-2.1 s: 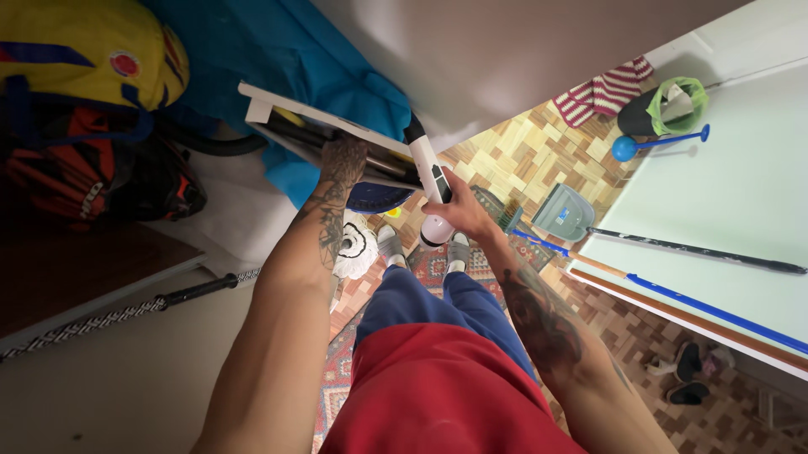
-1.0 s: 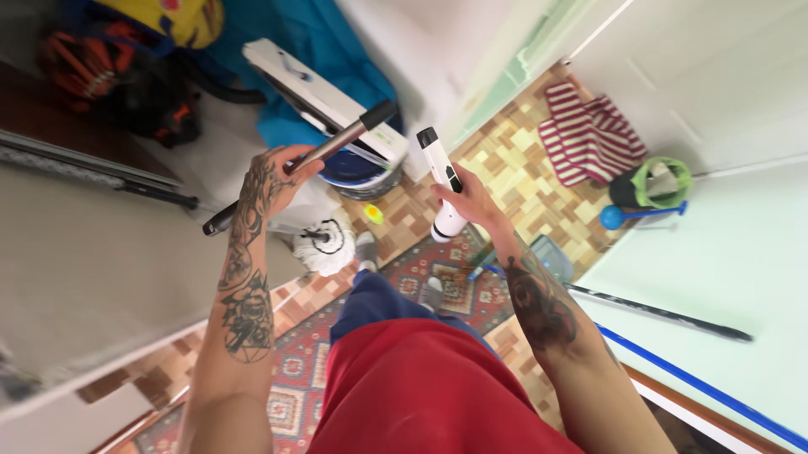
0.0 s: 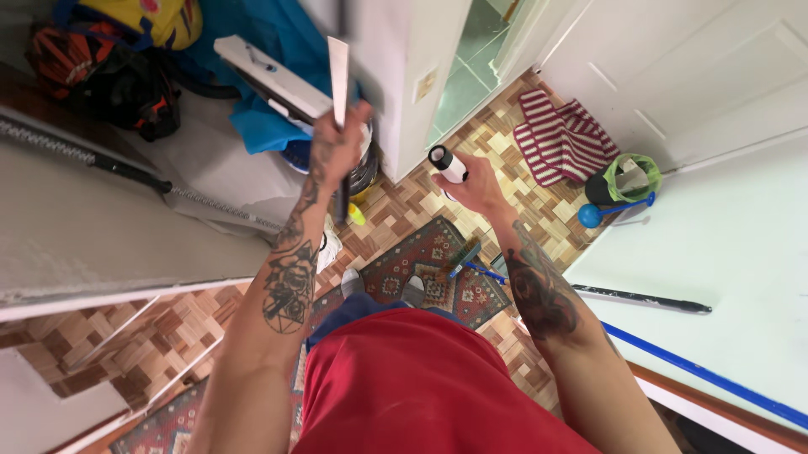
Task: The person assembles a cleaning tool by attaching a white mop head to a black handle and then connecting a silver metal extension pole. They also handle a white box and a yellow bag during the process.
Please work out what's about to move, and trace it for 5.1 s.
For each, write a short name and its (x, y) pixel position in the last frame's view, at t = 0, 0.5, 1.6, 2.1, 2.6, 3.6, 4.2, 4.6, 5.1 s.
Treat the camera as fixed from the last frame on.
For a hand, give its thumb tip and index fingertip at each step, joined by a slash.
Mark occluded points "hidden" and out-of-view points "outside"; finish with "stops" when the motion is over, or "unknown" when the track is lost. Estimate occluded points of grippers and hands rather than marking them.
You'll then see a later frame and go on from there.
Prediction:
white electric scrubber head: (453, 170) (374, 152) (315, 116) (316, 129) (332, 136) (364, 145) (451, 184) (462, 186) (453, 175)
silver handle pole with black grip: (340, 107) (364, 141) (219, 58) (210, 68) stops
silver extension pole with black connector: hidden hidden hidden hidden (333, 141) (195, 67) (305, 97) (334, 120) (312, 117)
long white cardboard box: (280, 86) (280, 86) (280, 86) (287, 76) (313, 104) (301, 83) stops
left hand: (360, 104)/(360, 126) (371, 165)/(368, 139) (219, 84)/(208, 64) (245, 94)/(246, 90) (320, 123)/(321, 121) (207, 76)/(206, 64) (337, 111)/(336, 107) (365, 132)/(360, 128) (339, 150)/(337, 141)
right hand: (435, 179)/(445, 169) (364, 165)/(339, 126) (303, 123)/(300, 95) (310, 136)/(304, 82) (324, 141)/(335, 94) (344, 145)/(351, 139) (439, 191)/(444, 182) (449, 195)/(453, 185) (440, 184)/(447, 175)

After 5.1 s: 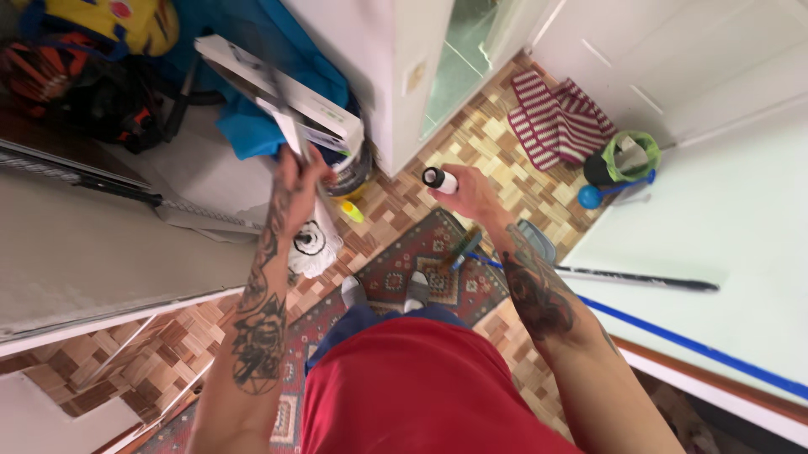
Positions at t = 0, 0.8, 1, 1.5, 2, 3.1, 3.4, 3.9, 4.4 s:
white electric scrubber head: (446, 183) (480, 178) (493, 182) (489, 201) (470, 196) (459, 194) (454, 187) (479, 181) (477, 194)
silver extension pole with black connector: (293, 130) (331, 183) (331, 182) (333, 168) (323, 164) (306, 165) (300, 170) (317, 217) (315, 186)
left hand: (324, 164)/(321, 153) (370, 183)/(366, 172) (377, 183)/(368, 184) (377, 194)/(383, 174) (375, 184)/(380, 170) (389, 195)/(382, 176) (389, 188)/(387, 172) (401, 220)/(398, 208) (407, 201)/(418, 175)
right hand: (432, 193)/(440, 184) (472, 184)/(476, 176) (476, 188)/(477, 182) (476, 210)/(472, 203) (468, 205)/(466, 195) (440, 209)/(453, 187) (435, 203)/(442, 179) (448, 189)/(454, 186) (456, 197)/(464, 191)

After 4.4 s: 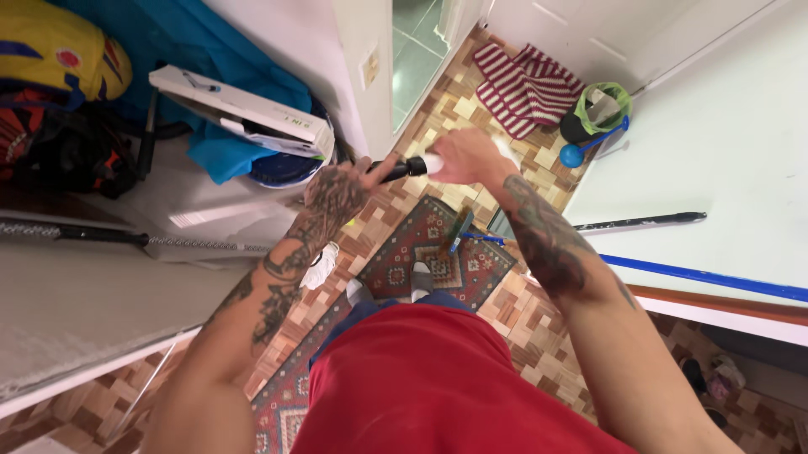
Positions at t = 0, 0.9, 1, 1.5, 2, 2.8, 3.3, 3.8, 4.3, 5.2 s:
white electric scrubber head: (454, 160) (454, 150) (485, 140) (499, 112) (490, 110) (492, 136) (485, 137) (481, 132) (477, 123) (473, 130)
silver extension pole with black connector: (293, 193) (282, 185) (295, 200) (320, 206) (323, 223) (291, 191) (289, 197) (290, 205) (307, 221) (270, 186)
left hand: (386, 184)/(390, 156) (381, 163)/(383, 150) (395, 176)/(386, 165) (405, 183)/(395, 171) (402, 186)/(392, 172) (381, 184)/(380, 163) (389, 180)/(380, 173) (394, 188)/(383, 178) (385, 186)/(383, 172) (374, 184)/(366, 159)
right hand: (435, 169)/(441, 161) (426, 166)/(430, 153) (411, 157)/(422, 145) (428, 162)/(433, 157) (422, 159)/(426, 154) (418, 177)/(424, 170) (416, 185)/(420, 173) (414, 183)/(422, 174) (414, 169)/(413, 164) (397, 174)/(403, 165)

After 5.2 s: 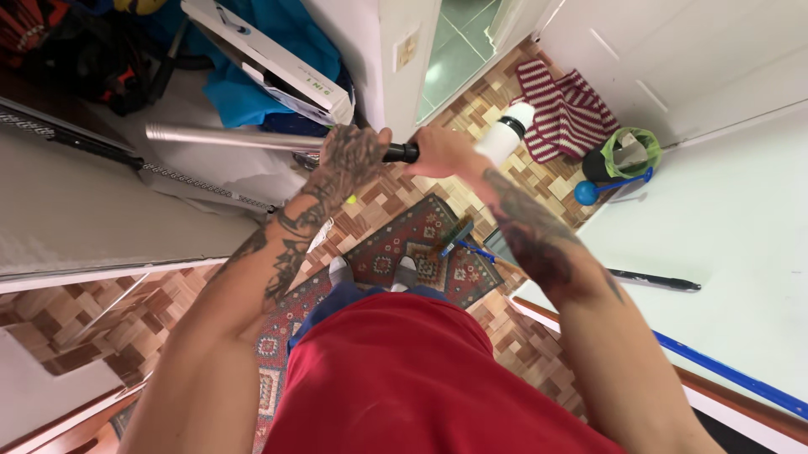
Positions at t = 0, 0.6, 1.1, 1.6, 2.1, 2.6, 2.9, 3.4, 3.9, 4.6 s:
white electric scrubber head: (494, 148) (493, 162) (497, 148) (481, 153) (422, 150) (390, 136) (372, 128) (434, 134) (473, 150) (508, 131)
silver handle pole with black grip: (173, 50) (173, 50) (173, 50) (173, 50) (173, 50) (173, 45) (146, 41) (166, 99) (279, 165) (226, 238)
silver extension pole with black connector: (278, 141) (289, 144) (315, 179) (339, 156) (288, 101) (265, 76) (288, 87) (345, 113) (373, 141) (402, 149)
left hand: (382, 171)/(381, 144) (388, 167)/(393, 143) (372, 186)/(359, 176) (315, 177)/(294, 164) (168, 68)/(161, 64) (190, 102)/(171, 101) (173, 103)/(167, 109) (208, 183)/(203, 171) (280, 203)/(293, 210) (247, 241)/(241, 221)
right hand: (407, 168)/(416, 160) (408, 183)/(416, 171) (410, 182)/(427, 170) (377, 180)/(389, 170) (276, 110)/(294, 114) (248, 81)/(272, 95) (273, 91)/(297, 111) (325, 115)/(349, 124) (350, 147)/(369, 148) (387, 154)/(392, 153)

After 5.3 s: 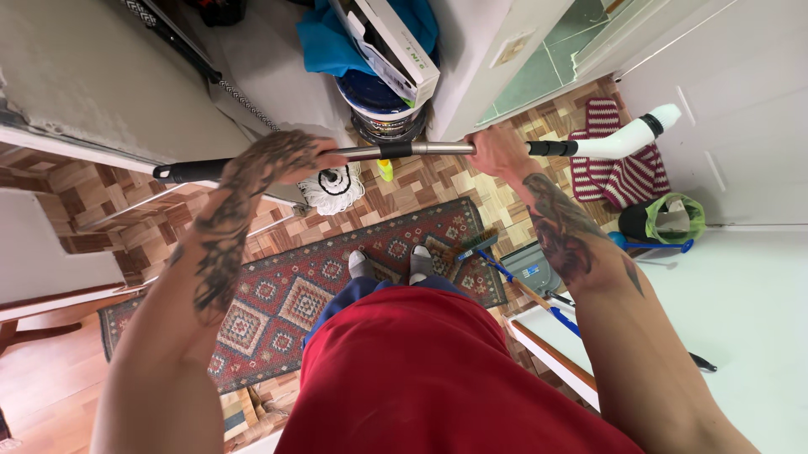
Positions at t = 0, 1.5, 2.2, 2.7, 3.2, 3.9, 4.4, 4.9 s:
white electric scrubber head: (619, 143) (622, 169) (635, 149) (657, 116) (637, 168) (654, 134) (639, 128) (637, 127)
silver handle pole with black grip: (284, 163) (281, 114) (307, 153) (324, 197) (310, 151) (323, 169) (316, 176) (316, 181)
silver extension pole with black connector: (486, 149) (498, 156) (519, 155) (521, 150) (515, 162) (519, 147) (512, 148) (511, 147)
left hand: (345, 161)/(335, 152) (425, 148)/(419, 130) (445, 162)/(432, 146) (415, 187)/(442, 179) (442, 171)/(430, 169) (430, 167)/(432, 144) (425, 166)/(418, 160) (416, 162)/(405, 163)
right hand: (466, 150)/(467, 146) (466, 157)/(475, 157) (467, 158)/(487, 165) (473, 165)/(484, 160) (469, 159)/(474, 166) (473, 159)/(473, 158) stops

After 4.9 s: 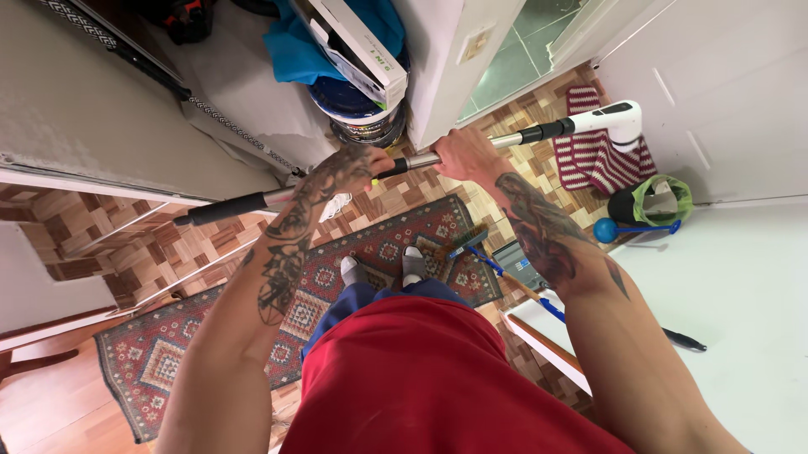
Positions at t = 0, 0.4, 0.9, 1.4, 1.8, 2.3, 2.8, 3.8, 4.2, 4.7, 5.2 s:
white electric scrubber head: (607, 117) (604, 129) (608, 121) (598, 114) (595, 118) (600, 130) (602, 101) (621, 136) (611, 119) (624, 105) (626, 85)
silver handle pole with black grip: (290, 194) (281, 174) (281, 183) (276, 197) (278, 188) (275, 189) (281, 201) (291, 187) (286, 197) (295, 208) (355, 226)
silver extension pole with black connector: (485, 145) (482, 145) (484, 142) (479, 143) (476, 143) (474, 153) (471, 144) (479, 161) (475, 153) (467, 156) (450, 178)
left hand: (390, 167)/(381, 168) (400, 162)/(387, 152) (397, 161)/(391, 156) (399, 164)/(392, 175) (403, 173)/(394, 155) (384, 179)/(378, 167) (392, 175)/(382, 163) (391, 181)/(388, 167) (379, 185)/(381, 170) (385, 193)/(377, 178) (399, 209)/(397, 184)
right hand: (438, 163)/(443, 158) (436, 155)/(444, 156) (430, 156)/(439, 154) (423, 159)/(434, 159) (423, 160)/(432, 158) (423, 172)/(436, 165) (418, 170)/(430, 158) (422, 177)/(434, 172) (421, 175)/(431, 168) (558, 116)/(561, 117) (637, 67)/(614, 66)

